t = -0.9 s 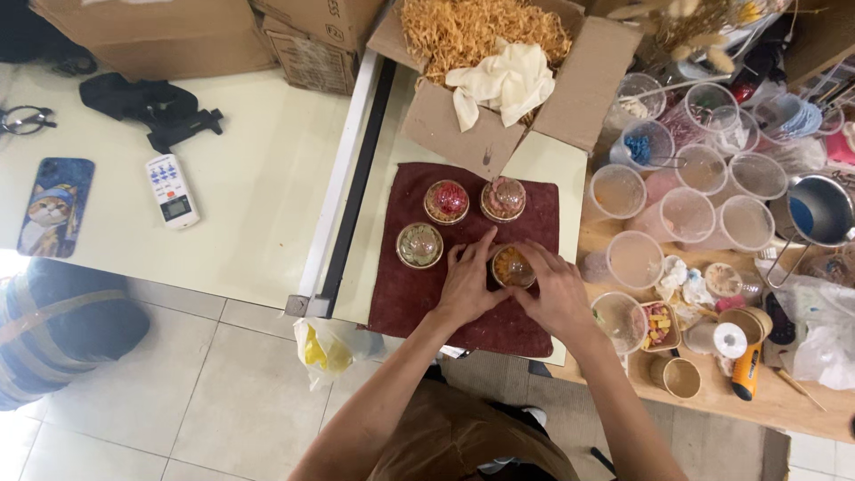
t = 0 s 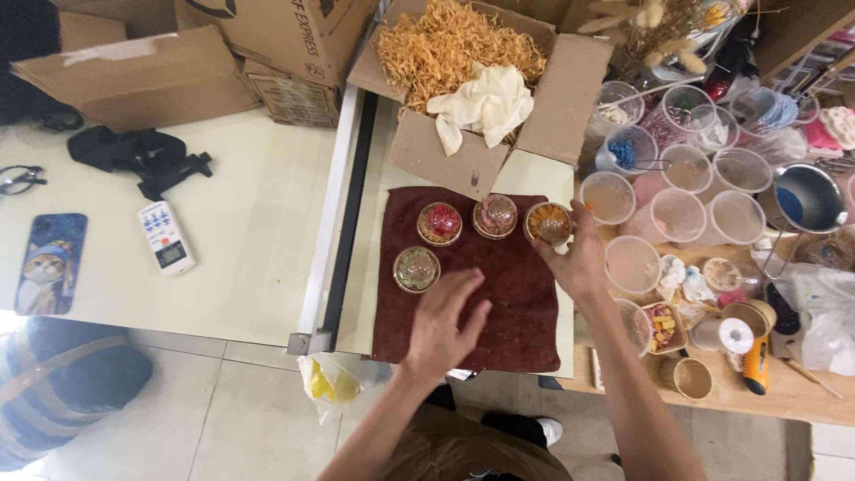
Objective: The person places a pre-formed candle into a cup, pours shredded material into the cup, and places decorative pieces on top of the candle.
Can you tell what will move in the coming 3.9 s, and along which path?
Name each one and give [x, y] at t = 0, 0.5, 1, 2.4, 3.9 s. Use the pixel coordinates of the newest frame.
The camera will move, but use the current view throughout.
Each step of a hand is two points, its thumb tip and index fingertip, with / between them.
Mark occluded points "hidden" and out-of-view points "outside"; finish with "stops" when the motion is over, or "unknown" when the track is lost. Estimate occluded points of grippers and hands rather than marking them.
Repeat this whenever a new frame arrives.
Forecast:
paper cup with red ball candle: [440, 223] [438, 208] [427, 207] [414, 207] [414, 207]
paper cup with pale pink ball candle: [496, 215] [500, 216] [476, 212] [465, 211] [465, 211]
left hand: [491, 307]/[480, 271] [445, 233]/[426, 181] [442, 234]/[400, 173] [585, 338]/[574, 278] [724, 402]/[723, 378]
right hand: [538, 244]/[577, 202] [502, 247]/[522, 184] [486, 239]/[503, 187] [658, 367]/[660, 372] outside

